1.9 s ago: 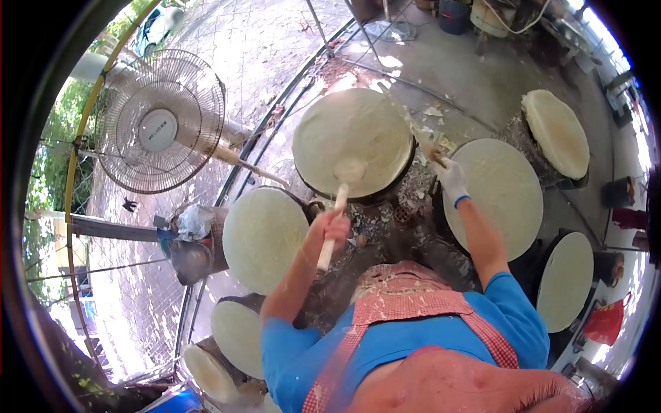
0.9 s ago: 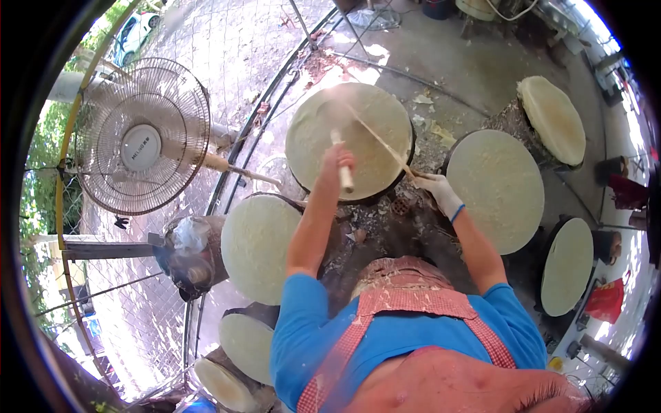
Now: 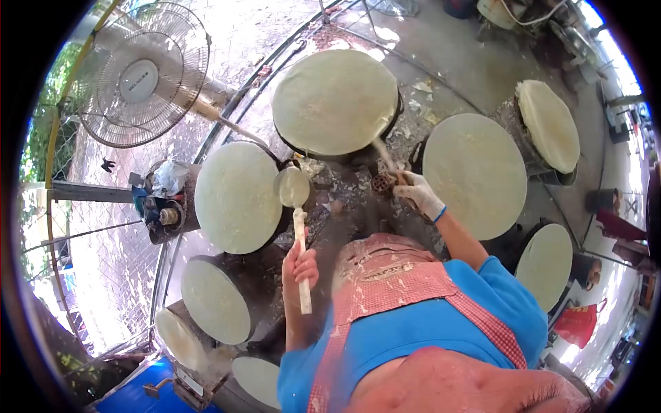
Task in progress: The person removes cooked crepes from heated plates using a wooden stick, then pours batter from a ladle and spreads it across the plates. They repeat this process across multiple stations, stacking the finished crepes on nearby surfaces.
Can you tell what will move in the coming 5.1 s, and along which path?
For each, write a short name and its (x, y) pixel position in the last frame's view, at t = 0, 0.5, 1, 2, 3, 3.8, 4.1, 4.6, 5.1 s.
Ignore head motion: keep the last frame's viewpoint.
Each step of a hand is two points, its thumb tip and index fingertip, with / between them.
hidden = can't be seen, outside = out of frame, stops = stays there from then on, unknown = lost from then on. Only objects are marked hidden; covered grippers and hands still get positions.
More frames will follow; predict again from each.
metal ladle with wooden handle: (299, 225) (284, 256) (271, 256) (277, 263) (460, 321) (439, 317) (453, 315) (479, 319) (458, 306)
long flat wooden stick: (386, 158) (335, 116) (248, 96) (256, 111) (516, 354) (508, 282) (559, 264) (597, 249) (627, 234)
large round thin crepe: (544, 266) (544, 266) (544, 266) (544, 266) (544, 266) (545, 280) (558, 275) (597, 276) (611, 279)
left hand: (296, 242)/(307, 228) (284, 273)/(295, 260) (265, 275)/(277, 263) (271, 280)/(281, 273) (446, 328)/(455, 329) (425, 324)/(433, 323) (441, 324)/(449, 322) (470, 329)/(477, 325) (446, 318)/(454, 313)
right hand: (395, 188)/(391, 176) (349, 167)/(347, 164) (262, 145)/(263, 144) (277, 158)/(276, 157) (492, 373)/(491, 375) (515, 315)/(526, 310) (561, 309)/(564, 307) (613, 306)/(614, 305) (633, 274)/(634, 269)

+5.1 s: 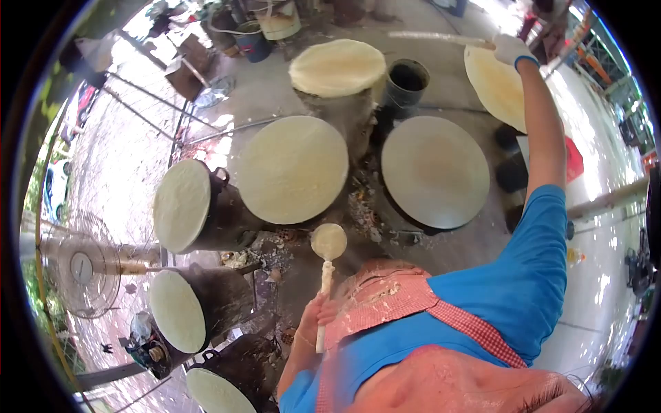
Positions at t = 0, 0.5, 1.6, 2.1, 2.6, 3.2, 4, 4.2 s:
metal ladle with wooden handle: (326, 274) (281, 270) (274, 314) outside (432, 412) outside outside outside
long flat wooden stick: (444, 38) outside (325, 71) (292, 370) outside outside outside (388, 407)
large round thin crepe: (498, 88) (343, 37) (335, 66) stops
left hand: (323, 292)/(332, 282) (283, 286)/(285, 291) (284, 328)/(283, 315) (382, 411)/(377, 409) (439, 404)/(437, 403) outside outside outside
right hand: (498, 47)/(497, 44) outside/(379, 2) (339, 98)/(347, 94) (295, 333)/(295, 328) outside outside outside (424, 379)/(419, 375)

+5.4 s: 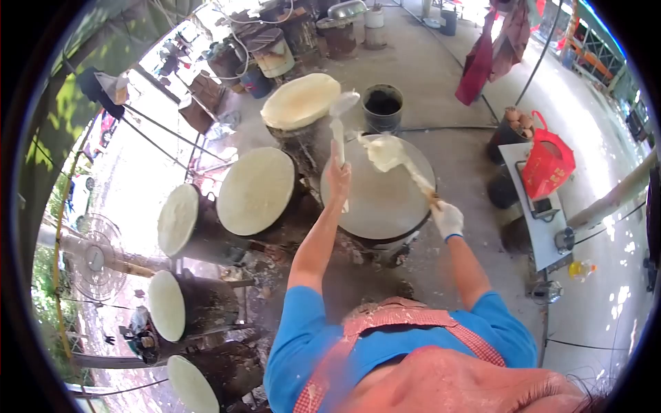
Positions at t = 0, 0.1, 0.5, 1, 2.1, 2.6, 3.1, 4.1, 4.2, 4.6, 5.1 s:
metal ladle with wooden handle: (338, 136) (327, 138) (324, 238) (323, 243) (324, 285) (324, 301) (326, 310) (305, 341) (307, 343) (324, 329) (349, 307)
long flat wooden stick: (412, 170) (407, 170) (383, 184) (399, 181) (384, 185) (390, 165) (363, 166) (407, 231) (383, 257) (385, 251) (436, 204)
left hand: (347, 168)/(333, 145) (334, 175)/(321, 152) (326, 264)/(318, 241) (327, 270)/(317, 248) (345, 301)/(323, 293) (345, 314)/(324, 309) (349, 322)/(328, 317) (305, 356)/(307, 356) (306, 361)/(312, 349) (322, 347)/(331, 332) (348, 324)/(354, 310)
right hand: (431, 206)/(433, 203) (416, 199)/(415, 198) (399, 207)/(399, 203) (420, 200)/(417, 199) (424, 186)/(420, 187) (417, 175)/(410, 174) (411, 171)/(405, 171) (414, 274)/(417, 271) (403, 273)/(405, 270) (417, 270)/(420, 267) (448, 233)/(448, 231)

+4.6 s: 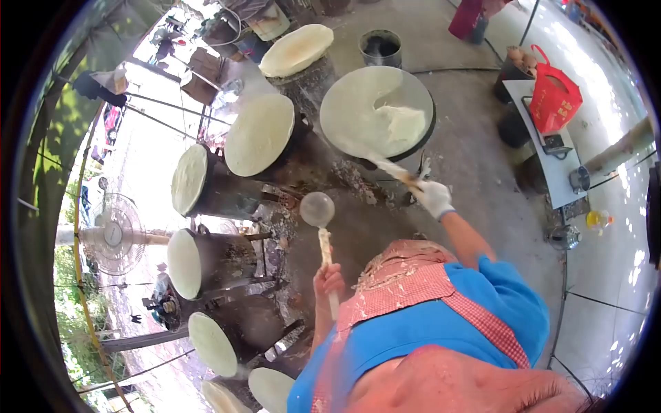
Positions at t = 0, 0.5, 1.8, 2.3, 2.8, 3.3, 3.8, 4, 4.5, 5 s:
metal ladle with wooden handle: (324, 246) (350, 221) (324, 217) (357, 148) (302, 205) (253, 275) (262, 338) (260, 340) (229, 315) (228, 326)
long flat wooden stick: (384, 165) (433, 119) (418, 118) (407, 148) (328, 168) (249, 230) (231, 293) (212, 292) (195, 256) (197, 288)
left hand: (323, 266)/(332, 249) (349, 239)/(356, 225) (323, 226)/(331, 216) (366, 152)/(362, 157) (301, 214)/(308, 205) (260, 275)/(261, 274) (267, 338)/(271, 341) (267, 341)/(263, 337) (235, 320)/(230, 313) (233, 331)/(230, 324)
right hand: (418, 182)/(422, 181) (448, 146)/(449, 145) (439, 125)/(441, 123) (432, 173)/(435, 171) (376, 197)/(376, 184) (282, 207)/(282, 201) (247, 270)/(251, 264) (224, 275)/(228, 268) (209, 244)/(214, 238) (207, 271)/(209, 264)

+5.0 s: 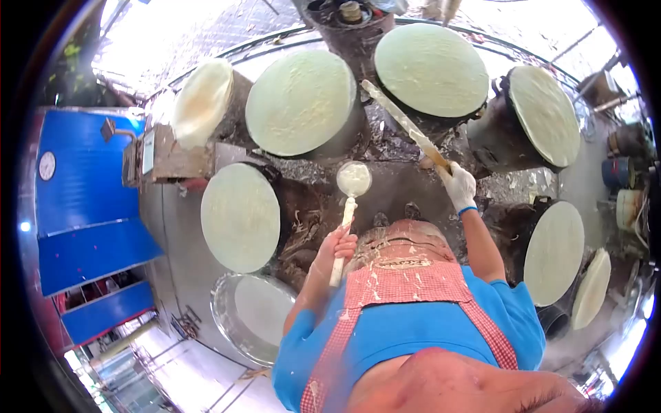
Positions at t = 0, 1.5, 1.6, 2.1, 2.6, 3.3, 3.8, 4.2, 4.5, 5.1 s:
metal ladle with wooden handle: (349, 212) (342, 250) (339, 250) (307, 258) (289, 241) (265, 234) (257, 237) (260, 288) (261, 342) (271, 351)
long flat wooden stick: (408, 126) (215, 74) (203, 66) (177, 84) (162, 26) (164, 38) (220, 47) (174, 125) (209, 269) (273, 325)
large round thin crepe: (301, 102) (268, 79) (263, 71) (227, 70) (203, 39) (164, 99) (204, 102) stops
left hand: (343, 226)/(353, 219) (349, 260)/(348, 250) (346, 261)/(346, 250) (316, 270)/(315, 264) (299, 254)/(296, 246) (273, 245)/(273, 234) (263, 247)/(264, 236) (269, 297)/(266, 284) (271, 345)/(265, 338) (273, 352)/(276, 351)
right hand: (440, 170)/(449, 169) (268, 46)/(270, 40) (262, 36)/(265, 31) (212, 40)/(214, 33) (171, 17)/(172, 12) (175, 54)/(180, 54) (226, 72)/(231, 74) (200, 120)/(206, 115) (209, 242)/(212, 235) (283, 316)/(282, 304)

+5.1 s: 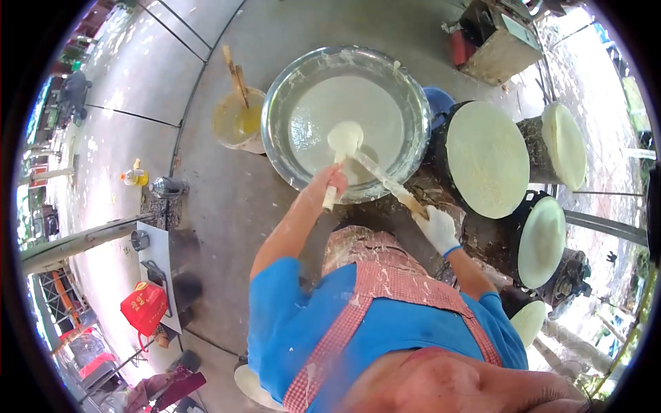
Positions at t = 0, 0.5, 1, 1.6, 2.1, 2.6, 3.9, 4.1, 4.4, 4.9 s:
metal ladle with wooden handle: (339, 160) (198, 27) (508, 190) (561, 280) (564, 239) (541, 224) (523, 250) (523, 252) (520, 253) (501, 252)
long flat wooden stick: (388, 182) (483, 56) (509, 234) (529, 330) (567, 289) (558, 268) (550, 253) (570, 263) (551, 257) (567, 238)
left hand: (337, 164)/(338, 169) (227, 125)/(256, 98) (469, 222)/(476, 221) (555, 283)/(557, 282) (552, 238)/(565, 234) (525, 228)/(539, 220) (506, 263)/(521, 251) (506, 265)/(522, 253) (504, 268)/(518, 255) (485, 275)/(496, 257)
right hand: (415, 213)/(426, 213) (492, 180)/(498, 163) (489, 292)/(489, 282) (505, 354)/(500, 355) (539, 306)/(538, 302) (545, 281)/(544, 278) (543, 284)/(541, 280) (555, 283)/(552, 279) (548, 277)/(546, 275) (557, 276)/(555, 273)

